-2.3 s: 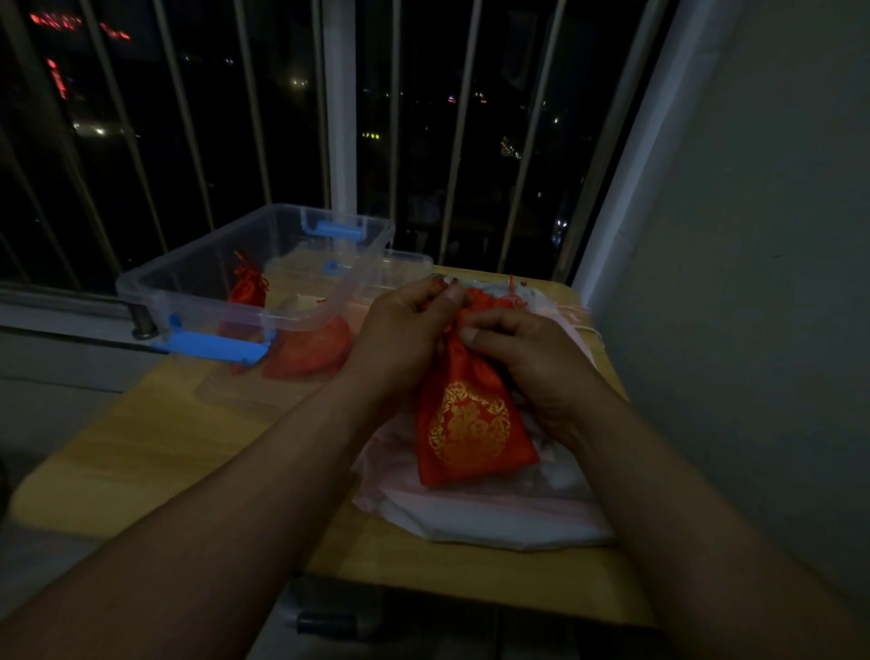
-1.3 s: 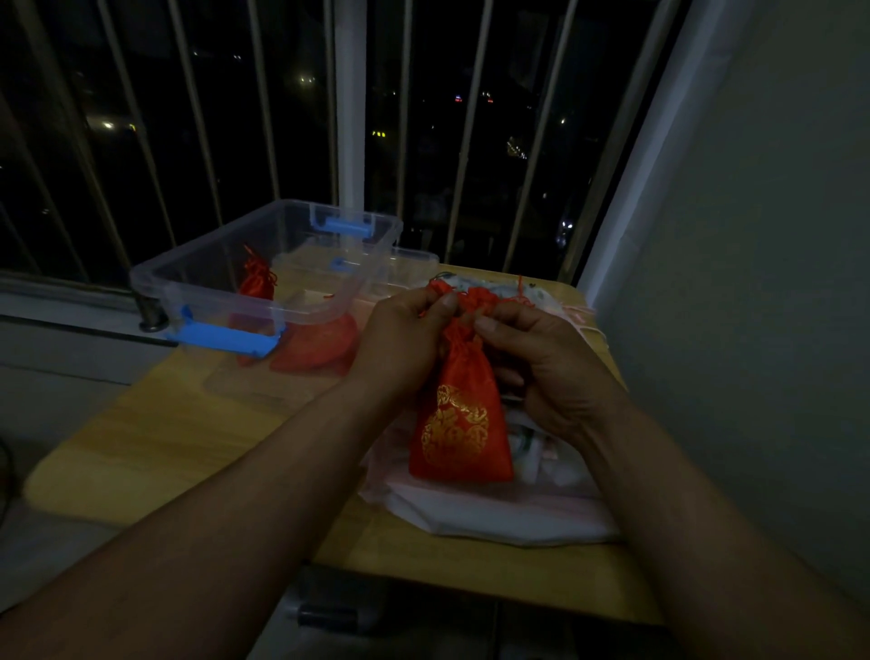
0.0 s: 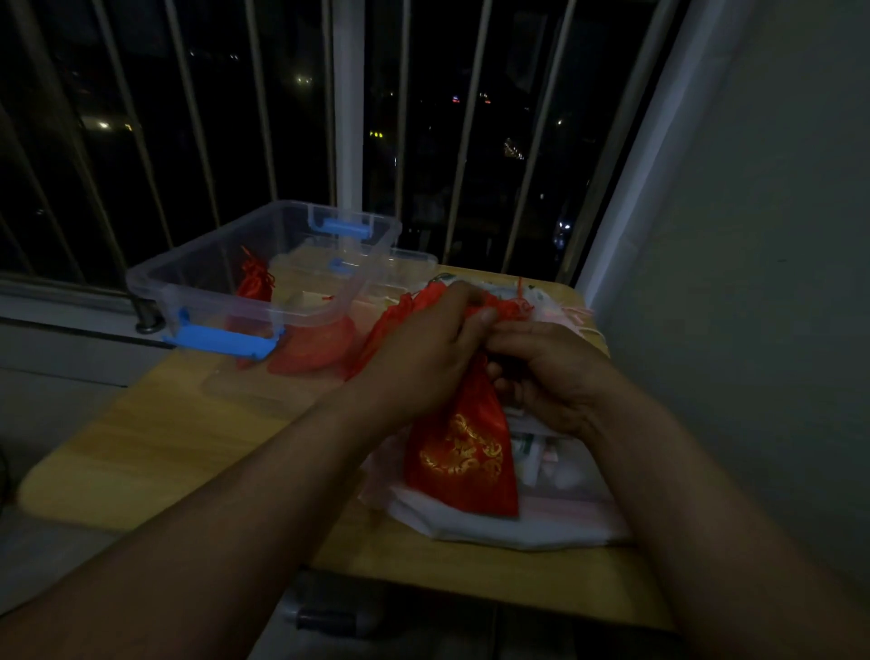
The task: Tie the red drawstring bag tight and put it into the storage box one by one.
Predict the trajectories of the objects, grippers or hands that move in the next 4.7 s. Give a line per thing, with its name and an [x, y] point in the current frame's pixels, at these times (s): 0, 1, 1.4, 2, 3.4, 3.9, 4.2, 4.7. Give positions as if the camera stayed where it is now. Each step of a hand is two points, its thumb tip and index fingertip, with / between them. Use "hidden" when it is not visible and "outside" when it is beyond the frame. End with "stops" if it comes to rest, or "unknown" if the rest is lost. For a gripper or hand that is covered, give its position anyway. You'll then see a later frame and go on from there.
red drawstring bag with gold emblem: [465, 438] [452, 431] [444, 434] [456, 435] [490, 386] [477, 388] [465, 367] [459, 316]
left hand: [490, 311]/[490, 307] [468, 331]/[462, 355] [474, 346]/[469, 359] [475, 349]/[465, 357] [467, 321]/[467, 338] [465, 305]/[479, 335] [460, 318]/[457, 340] [401, 294]/[434, 315]
right hand: [480, 340]/[467, 337] [482, 344]/[479, 342] [483, 348]/[475, 345] [487, 338]/[481, 338] [503, 308]/[492, 311] [511, 304]/[501, 309] [514, 298]/[502, 302] [499, 292]/[490, 299]

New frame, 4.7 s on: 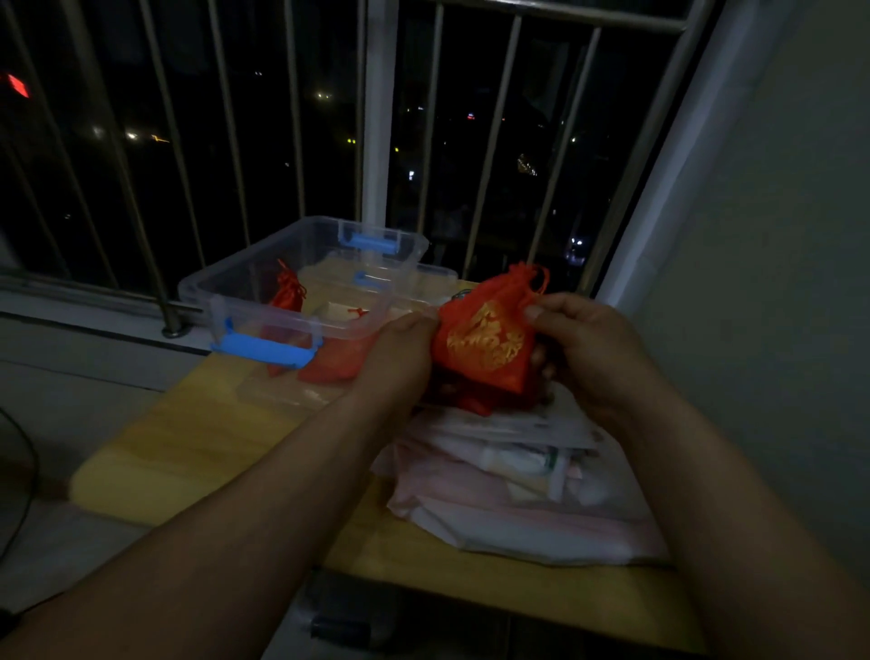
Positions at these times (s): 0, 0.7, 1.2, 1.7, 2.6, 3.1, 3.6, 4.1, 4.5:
red drawstring bag with gold emblem: [487, 333] [280, 367] stops
red drawstring bag with gold emblem: hidden [482, 365] [489, 365] [521, 365] [501, 393] [504, 393] [499, 401] [500, 426] [500, 427]
left hand: [432, 310]/[462, 331] [439, 324]/[451, 338] [463, 354]/[468, 349] [495, 307]/[504, 327] [469, 319]/[485, 325] [447, 311]/[464, 314] [430, 313]/[446, 322] [521, 343]/[516, 364] [516, 335]/[519, 352]
right hand: [527, 311]/[518, 317] [486, 257]/[473, 264] [508, 345]/[511, 365] [535, 339]/[514, 320] [550, 325]/[533, 324] [586, 328]/[565, 325] [597, 334]/[594, 342] [574, 298]/[547, 304] [551, 323]/[539, 330]

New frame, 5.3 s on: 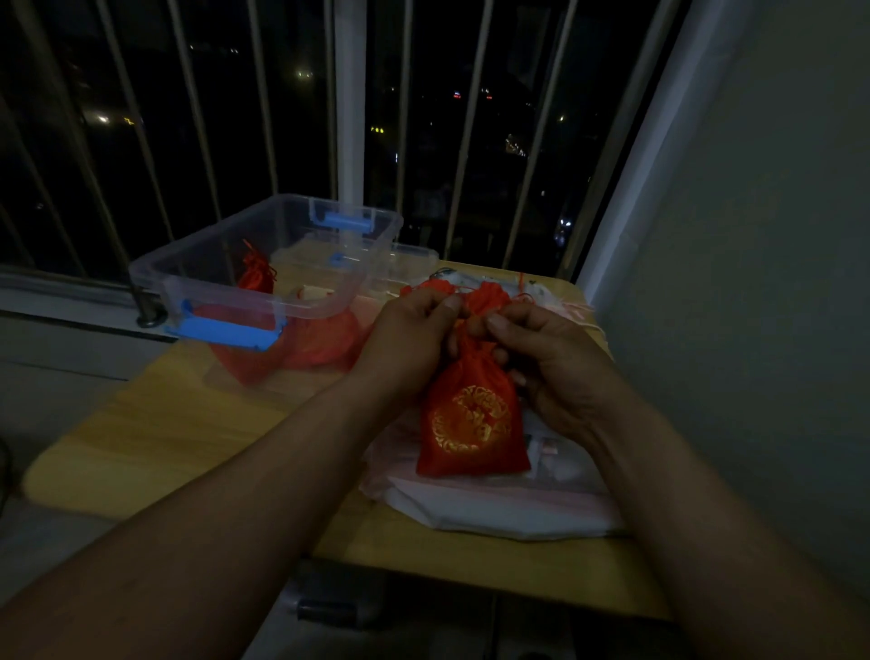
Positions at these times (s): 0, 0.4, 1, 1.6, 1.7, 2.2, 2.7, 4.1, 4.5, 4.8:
red drawstring bag with gold emblem: [473, 403] [468, 422] [468, 417] stops
left hand: [453, 297]/[464, 318] [450, 254]/[473, 259] [479, 286]/[492, 288] [483, 332]/[476, 340] [480, 332]/[473, 342] [473, 347]/[471, 353] [476, 349]/[469, 351] [476, 343]/[479, 354] [476, 346]/[465, 349] [470, 343]/[469, 353]
right hand: [487, 324]/[479, 330] [470, 347]/[463, 348] [478, 339]/[467, 343] [492, 337]/[491, 339] [490, 339]/[488, 343] [483, 341]/[481, 341] [484, 342]/[485, 339] [483, 336]/[473, 331] stops

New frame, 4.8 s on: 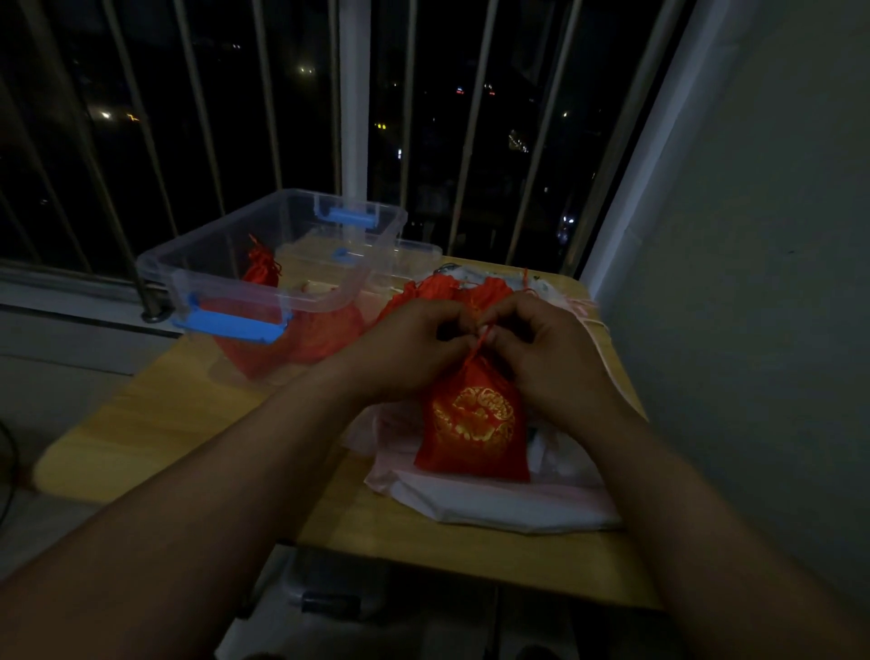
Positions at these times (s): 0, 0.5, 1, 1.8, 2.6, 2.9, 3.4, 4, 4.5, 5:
red drawstring bag with gold emblem: [474, 408] [475, 401] [491, 379] [475, 344] [344, 211] [314, 272] stops
red drawstring bag with gold emblem: hidden hidden hidden hidden [470, 334] [470, 334] [482, 332] [489, 332] [504, 317] [497, 362]
left hand: [474, 338]/[474, 347] [476, 332]/[462, 343] [467, 329]/[458, 345] [446, 294]/[443, 322] [413, 296]/[426, 316] [416, 305]/[421, 312] [434, 345]/[434, 319] [452, 347]/[452, 331] [474, 284]/[466, 316] [476, 318]/[483, 296]
right hand: [485, 329]/[477, 324] [501, 322]/[495, 321] [516, 311]/[507, 312] [483, 334]/[475, 336] [384, 162]/[392, 195] [458, 243]/[451, 258] [512, 322]/[509, 344] [508, 323]/[510, 321] [522, 303]/[524, 270] [512, 295]/[489, 308]

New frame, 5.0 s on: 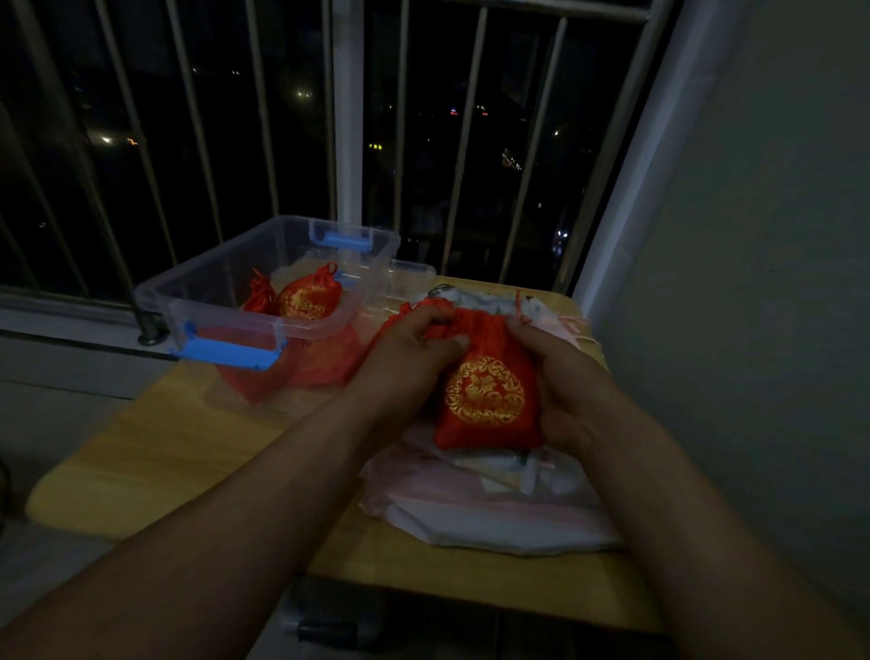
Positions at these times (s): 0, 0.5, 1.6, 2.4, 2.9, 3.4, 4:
red drawstring bag with gold emblem: [488, 384] [485, 400] [479, 392] [475, 414] [472, 415] [468, 417] [461, 419]
left hand: [467, 340]/[473, 319] [448, 316]/[462, 332] [410, 312]/[418, 316] [472, 316]/[488, 333] [471, 315]/[489, 329] [456, 316]/[473, 325] [456, 309]/[472, 315]
right hand: [501, 317]/[480, 330] [494, 327]/[481, 320] [560, 327]/[554, 330] [544, 284]/[526, 293] [495, 339]/[483, 345] [468, 348]/[460, 352] [471, 343]/[452, 354]

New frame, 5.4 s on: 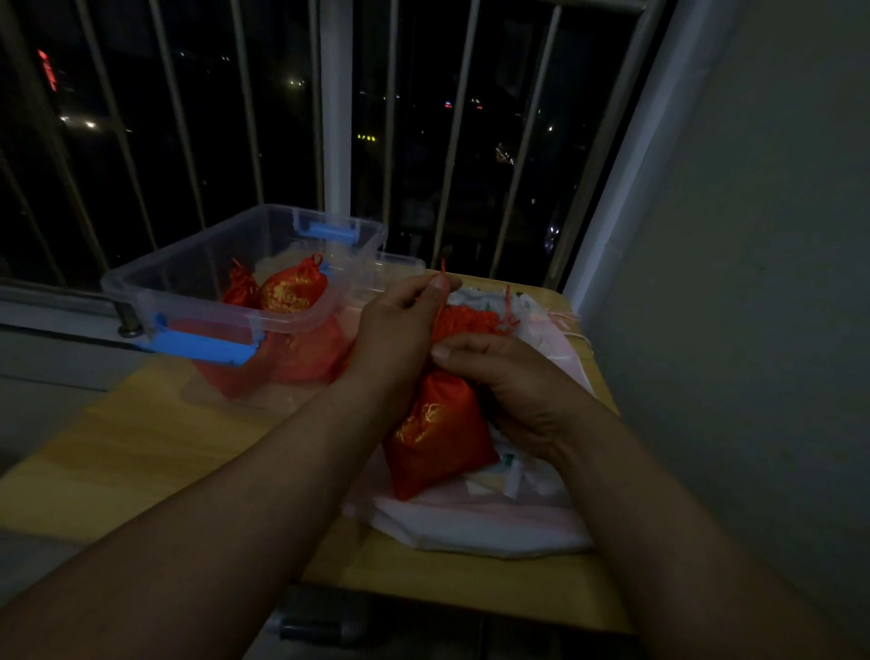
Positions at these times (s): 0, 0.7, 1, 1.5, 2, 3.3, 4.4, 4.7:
left hand: [437, 282]/[456, 284] [412, 296]/[438, 313] [421, 267]/[447, 284] [467, 273]/[491, 285] [454, 328]/[455, 339] [459, 357]/[449, 366] stops
right hand: [433, 360]/[422, 360] [458, 339]/[447, 343] [443, 371]/[436, 372] [437, 371]/[426, 376] [459, 348]/[449, 355] [468, 350]/[466, 351] [461, 350]/[457, 354] [459, 351]/[456, 353]

